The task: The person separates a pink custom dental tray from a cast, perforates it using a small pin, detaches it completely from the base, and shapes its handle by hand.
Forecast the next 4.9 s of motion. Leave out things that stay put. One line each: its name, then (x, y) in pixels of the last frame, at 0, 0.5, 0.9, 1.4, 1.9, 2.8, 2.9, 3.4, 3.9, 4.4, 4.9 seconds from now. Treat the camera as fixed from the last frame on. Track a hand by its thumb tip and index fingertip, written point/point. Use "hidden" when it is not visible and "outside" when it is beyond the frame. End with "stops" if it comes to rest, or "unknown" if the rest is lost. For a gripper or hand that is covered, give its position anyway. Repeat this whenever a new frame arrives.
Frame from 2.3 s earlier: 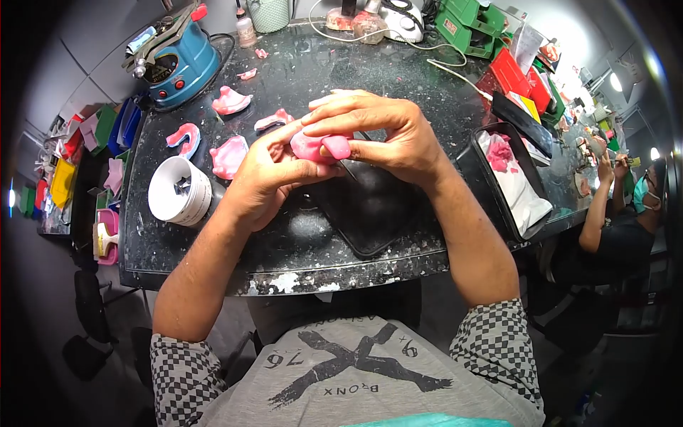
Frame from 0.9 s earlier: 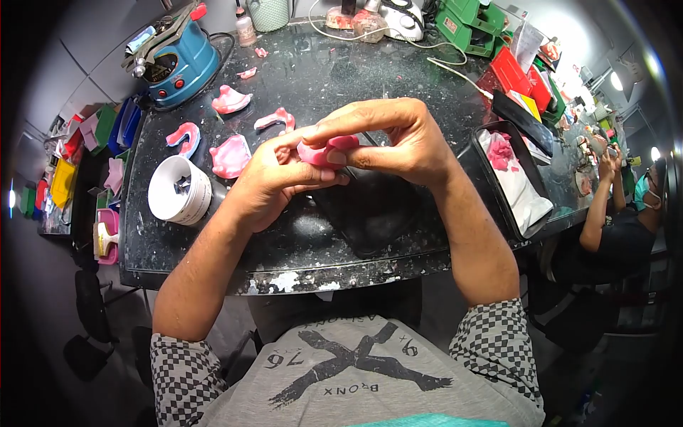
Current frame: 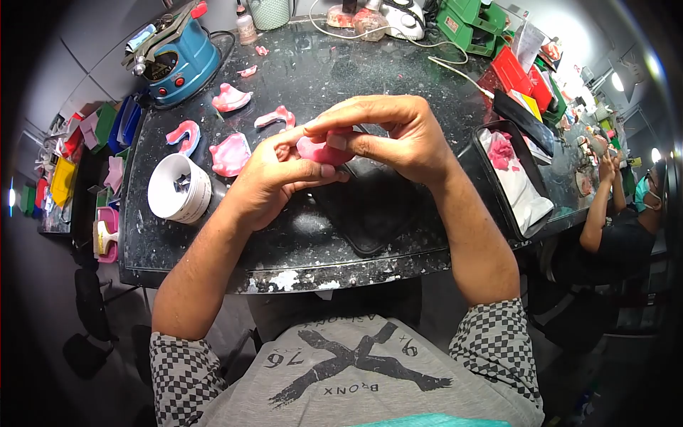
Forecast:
pink dental tray with handle on blue cast: (323, 148) (302, 124) (278, 122) (289, 123) (291, 133) (289, 133) (289, 133) (289, 131) (287, 122) (288, 127) (290, 143)
left hand: (330, 164)/(340, 129) (313, 137)/(307, 105) (300, 131)/(266, 116) (296, 125)/(290, 109) (293, 120)/(289, 110) (288, 118)/(299, 105) (291, 120)/(295, 110) (288, 121)/(295, 109) (258, 115)/(291, 94) (257, 107)/(293, 95) (279, 115)/(294, 114)
right hand: (346, 145)/(318, 124) (348, 110)/(337, 45) (319, 117)/(314, 125) (317, 125)/(311, 111) (316, 126)/(313, 111) (322, 128)/(313, 109) (322, 129)/(312, 112) (322, 131)/(313, 111) (312, 142)/(310, 110) (326, 114)/(335, 98) (333, 103)/(336, 132)

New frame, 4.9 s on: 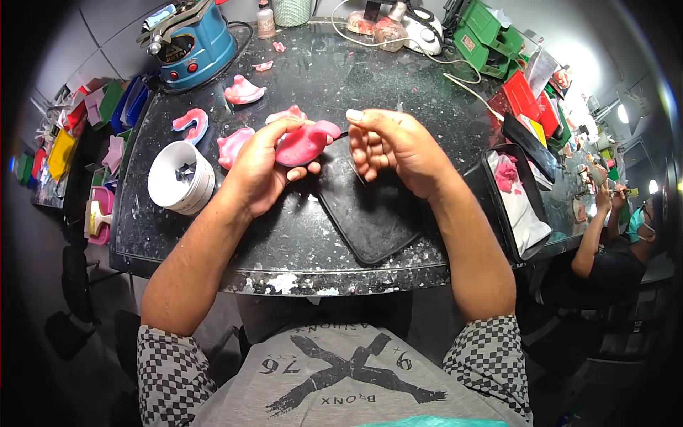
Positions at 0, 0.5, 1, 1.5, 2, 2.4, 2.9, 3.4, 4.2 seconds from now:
pink dental tray with handle on blue cast: (303, 144) (309, 162) (339, 139) (340, 146) (355, 165) (355, 163) (348, 157) (327, 139) (337, 149)
left hand: (296, 115)/(310, 115) (293, 92)/(335, 141) (345, 171)/(350, 125) (333, 165)/(347, 126) (340, 186)/(359, 150) (347, 184)/(358, 149) (331, 176)/(345, 141) (310, 155)/(331, 123) (321, 157)/(341, 135)
right hand: (355, 110)/(352, 139) (336, 179)/(320, 145) (353, 154)/(348, 134) (363, 150)/(361, 113) (370, 149)/(357, 125) (372, 145)/(363, 122) (369, 149)/(361, 119) (388, 102)/(367, 141) (370, 144)/(366, 118)

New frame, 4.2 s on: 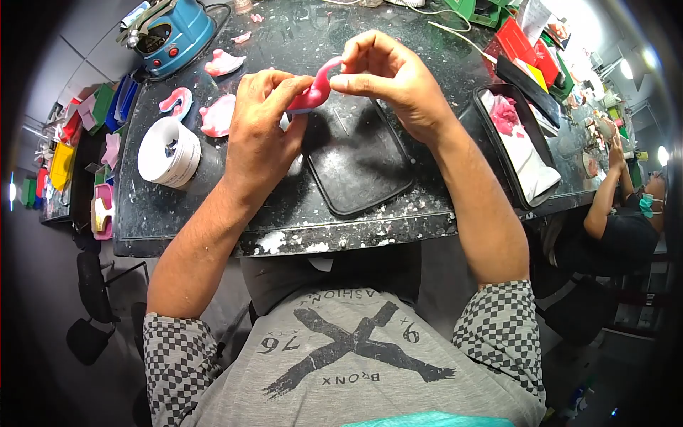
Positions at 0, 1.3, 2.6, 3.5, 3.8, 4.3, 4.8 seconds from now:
left hand: (298, 107)/(313, 80) (302, 118)/(318, 85) (295, 113)/(312, 81) (300, 113)/(310, 81) (299, 117)/(306, 82) (314, 115)/(315, 87) (311, 116)/(316, 88)
right hand: (341, 82)/(335, 59) (343, 76)/(338, 55) (346, 59)/(338, 85) (355, 56)/(334, 74) (356, 50)/(339, 79) (334, 80)/(329, 63) (332, 80)/(327, 67)

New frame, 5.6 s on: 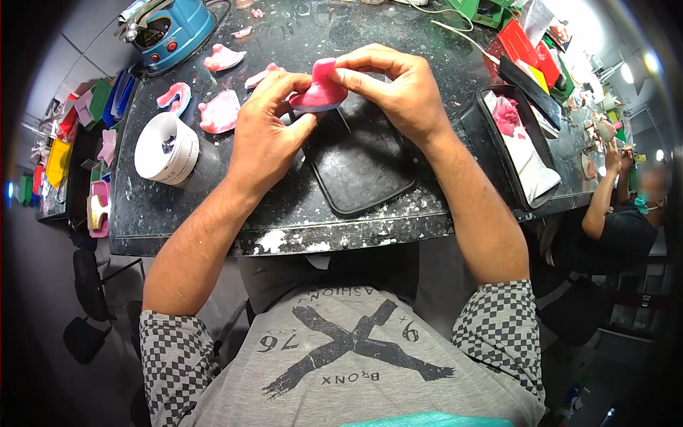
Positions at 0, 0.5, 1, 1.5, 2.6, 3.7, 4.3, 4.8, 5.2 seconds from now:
pink dental tray with handle on blue cast: (319, 93) (318, 94) (312, 93) (314, 91) (322, 102) (327, 103) (330, 102) (319, 107) (325, 108)
left hand: (315, 110)/(315, 83) (315, 109)/(314, 83) (298, 110)/(307, 79) (301, 103)/(313, 71) (315, 112)/(311, 78) (316, 112)/(317, 78) stops
right hand: (340, 77)/(333, 66) (340, 75)/(333, 66) (364, 46)/(341, 64) (319, 100)/(334, 23) (324, 112)/(308, 83) (325, 119)/(309, 83) (323, 113)/(311, 78) (324, 115)/(310, 91) (328, 115)/(310, 87)

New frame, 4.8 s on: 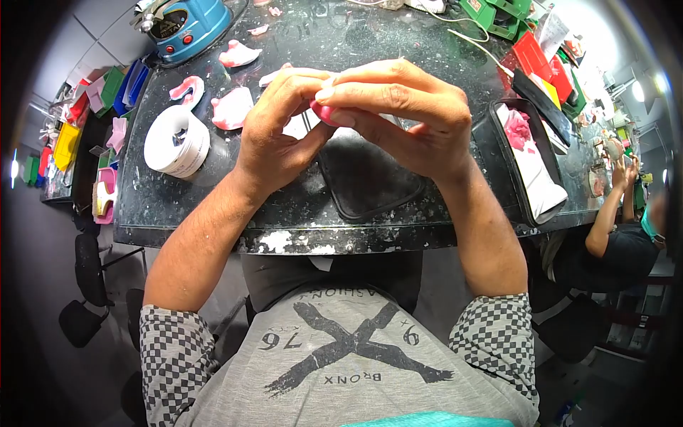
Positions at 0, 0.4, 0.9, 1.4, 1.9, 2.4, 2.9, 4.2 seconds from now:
pink dental tray with handle on blue cast: (334, 111) (340, 112) (346, 109) (338, 113) (339, 113) (349, 108) (346, 110) (350, 106)
right hand: (339, 120)/(327, 95) (343, 119)/(327, 91) (344, 116)/(331, 84) (346, 122)/(328, 97) (346, 121)/(328, 95) (345, 120)/(332, 70) (357, 100)/(345, 66) (367, 85)/(360, 67)

